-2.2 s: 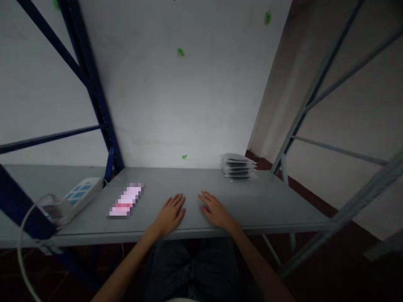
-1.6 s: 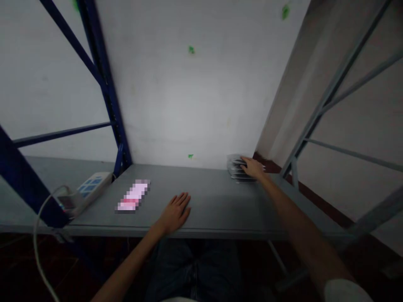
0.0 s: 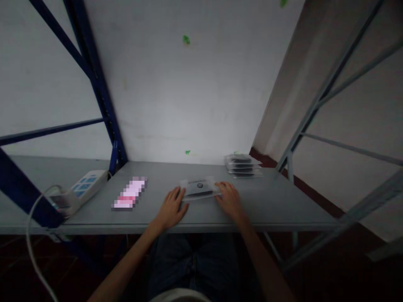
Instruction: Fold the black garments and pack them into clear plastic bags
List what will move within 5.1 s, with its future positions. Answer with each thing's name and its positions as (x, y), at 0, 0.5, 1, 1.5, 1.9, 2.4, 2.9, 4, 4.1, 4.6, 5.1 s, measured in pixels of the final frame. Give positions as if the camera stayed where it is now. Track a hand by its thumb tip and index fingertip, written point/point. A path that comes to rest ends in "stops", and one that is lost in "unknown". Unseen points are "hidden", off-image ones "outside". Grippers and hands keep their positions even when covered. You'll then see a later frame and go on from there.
clear plastic zip bag: (200, 189) (187, 187) (193, 187) (199, 187) (199, 187) (197, 189) (197, 189) (195, 192) stops
black garment: (200, 190) (187, 188) (193, 189) (197, 188) (197, 188) (197, 190) (197, 191) (195, 193) stops
left hand: (187, 205)/(186, 189) (194, 206)/(197, 201) (185, 198)/(186, 197) (184, 197)/(185, 196) (184, 197)/(185, 196) (184, 199)/(186, 198) (191, 203)/(192, 202) (202, 217)/(203, 201) (200, 217)/(199, 193) (190, 207)/(190, 189) (190, 208)/(190, 189)
right hand: (216, 195)/(213, 185) (198, 202)/(194, 201) (209, 193)/(207, 196) (219, 188)/(219, 191) (220, 187)/(220, 190) (220, 190)/(214, 188) (207, 200)/(204, 200) (201, 197)/(205, 195) (200, 197)/(205, 194) (200, 196)/(204, 192) (199, 195)/(199, 197)

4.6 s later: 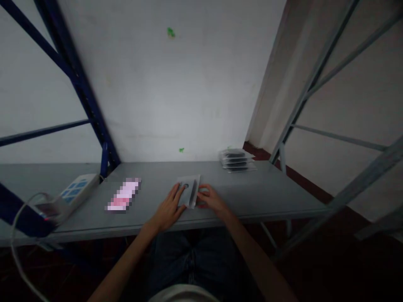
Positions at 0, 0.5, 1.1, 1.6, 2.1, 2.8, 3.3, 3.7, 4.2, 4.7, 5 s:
clear plastic zip bag: (189, 190) (188, 192) (190, 195) (170, 172) (194, 185) (189, 185) (192, 180) (238, 185) (246, 184) (253, 188) (253, 188)
black garment: (190, 192) (190, 194) (200, 194) (206, 186) (191, 188) stops
left hand: (185, 205)/(185, 187) (186, 206)/(185, 187) (186, 211)/(187, 191) (161, 188)/(164, 179) (183, 199)/(188, 189) (180, 199)/(184, 195) (173, 190)/(174, 190) (173, 193)/(174, 189) (177, 197)/(180, 191) stops
right hand: (195, 193)/(199, 190) (194, 192)/(195, 194) (204, 191)/(202, 194) (214, 186)/(214, 186) (195, 199)/(193, 191) (190, 197)/(188, 195) (216, 181)/(216, 182) (265, 194)/(261, 190) (235, 191)/(235, 193) (201, 189)/(200, 181) (203, 189)/(201, 185)

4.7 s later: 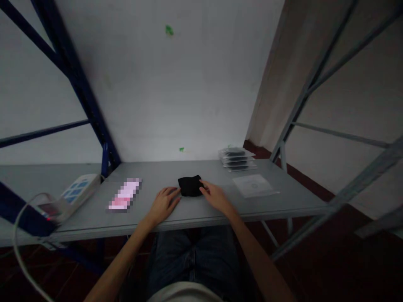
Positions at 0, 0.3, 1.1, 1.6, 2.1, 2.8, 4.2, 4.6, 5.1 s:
black garment: (190, 186) (193, 187) (187, 190) (206, 186) (209, 186) (197, 187) (188, 192) (191, 196) (195, 196)
left hand: (179, 199)/(182, 190) (179, 198)/(181, 189) (173, 192)/(174, 181) (172, 193)/(175, 184) (172, 192)/(174, 183) (176, 188)/(176, 182) (162, 189)/(163, 189) (163, 173)/(161, 174) (185, 199)/(185, 196)
right hand: (202, 188)/(200, 180) (204, 188)/(202, 184) (200, 183)/(196, 174) (220, 185)/(221, 190) (206, 183)/(210, 174) (221, 188)/(220, 181) (222, 204)/(217, 201) (229, 205)/(225, 205) (229, 195)/(224, 193)

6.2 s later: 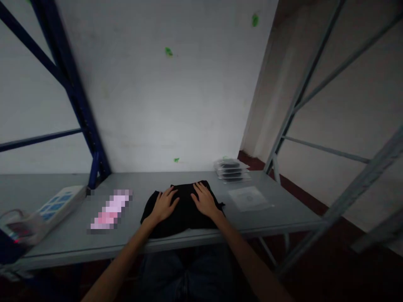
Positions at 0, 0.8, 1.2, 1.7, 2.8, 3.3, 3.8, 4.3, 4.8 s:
black garment: (184, 209) (181, 205) (177, 211) stops
clear plastic zip bag: (231, 164) (231, 164) (231, 164) (231, 164) (198, 176) (185, 201) (181, 198) (184, 199) (186, 197)
black garment: hidden hidden hidden hidden (199, 178) (187, 201) (183, 199) (185, 199) (187, 198)
left hand: (178, 198)/(178, 191) (174, 192)/(176, 183) (176, 209)/(175, 197) (174, 212)/(170, 196) (171, 208)/(166, 190) (173, 214)/(175, 210) (171, 212)/(176, 213) (165, 209)/(170, 206) (165, 209)/(169, 205)
right hand: (192, 194)/(193, 185) (195, 192)/(195, 182) (193, 213)/(194, 199) (202, 195)/(202, 181) (199, 185)/(193, 177) (177, 218)/(176, 217) (181, 210)/(179, 210) (201, 196)/(199, 197) (209, 191)/(206, 192)

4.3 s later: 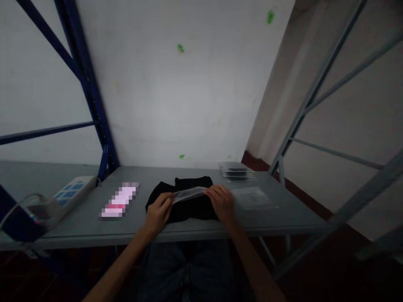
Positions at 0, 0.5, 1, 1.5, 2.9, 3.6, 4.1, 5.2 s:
clear plastic zip bag: (190, 194) (192, 193) (193, 194) (188, 196) (172, 183) (182, 183) (187, 187) (178, 194)
black garment: (190, 195) (192, 194) (192, 195) (190, 199) (202, 186) (197, 190) hidden hidden
left hand: (171, 203)/(176, 200) (171, 202)/(175, 199) (173, 202)/(176, 199) (175, 203)/(178, 198) (158, 191)/(161, 187) (163, 195)/(171, 186) (164, 192)/(164, 183) (179, 210)/(186, 208)
right hand: (206, 192)/(204, 193) (214, 188)/(211, 189) (214, 187)/(212, 187) (198, 198)/(194, 196) (213, 191)/(210, 182) (208, 194)/(200, 188) (211, 189)/(204, 186) (187, 207)/(181, 207)

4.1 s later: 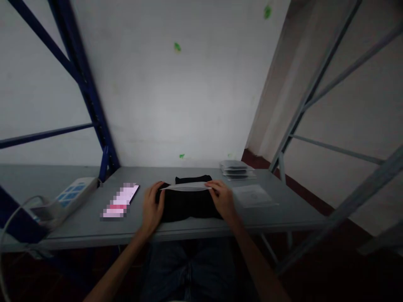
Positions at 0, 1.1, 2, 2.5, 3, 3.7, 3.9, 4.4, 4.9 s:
clear plastic zip bag: (186, 186) (178, 193) (198, 186) (219, 185) (252, 194) stops
left hand: (164, 191)/(164, 182) (179, 209)/(187, 207) (177, 200)/(179, 197) (178, 201)/(183, 196) (179, 203)/(182, 204) stops
right hand: (211, 188)/(204, 185) (188, 206)/(182, 206) (223, 185)/(218, 185) (215, 194)/(204, 189) (252, 203)/(248, 197) (201, 203)/(202, 189) (204, 202)/(204, 187) (216, 194)/(212, 183) (219, 197)/(217, 189)

